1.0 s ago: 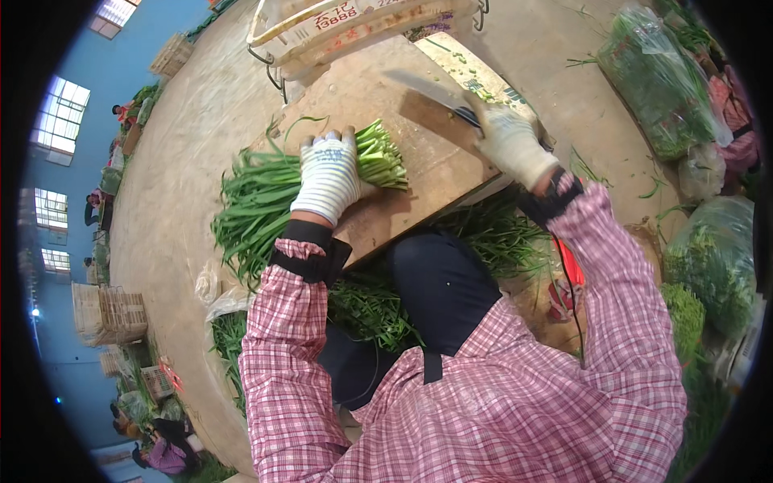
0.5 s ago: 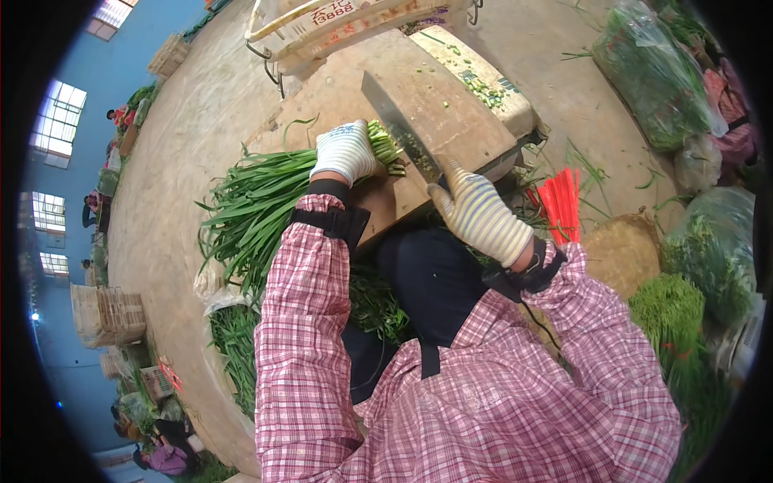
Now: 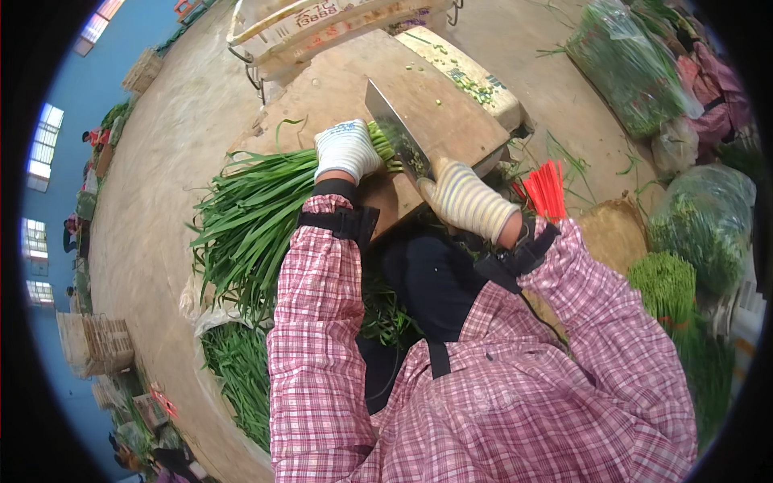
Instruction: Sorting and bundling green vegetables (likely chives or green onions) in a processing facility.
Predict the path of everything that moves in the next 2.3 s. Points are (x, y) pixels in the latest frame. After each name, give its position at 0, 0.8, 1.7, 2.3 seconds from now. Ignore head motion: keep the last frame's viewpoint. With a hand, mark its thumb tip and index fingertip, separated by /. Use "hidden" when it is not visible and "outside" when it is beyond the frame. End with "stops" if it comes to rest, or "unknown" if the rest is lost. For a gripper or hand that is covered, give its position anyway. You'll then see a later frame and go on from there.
bundle of green chives with red band: (294, 181) (291, 175) (279, 183) (273, 190)
steel cleaver with black handle: (403, 142) (384, 124) (434, 102) (434, 102)
left hand: (378, 163)/(360, 141) (378, 158)/(359, 138) (343, 206)/(323, 134) (315, 241)/(294, 214)
right hand: (417, 180)/(434, 184) (405, 177)/(408, 176) (376, 172)/(352, 119) (356, 175)/(331, 142)

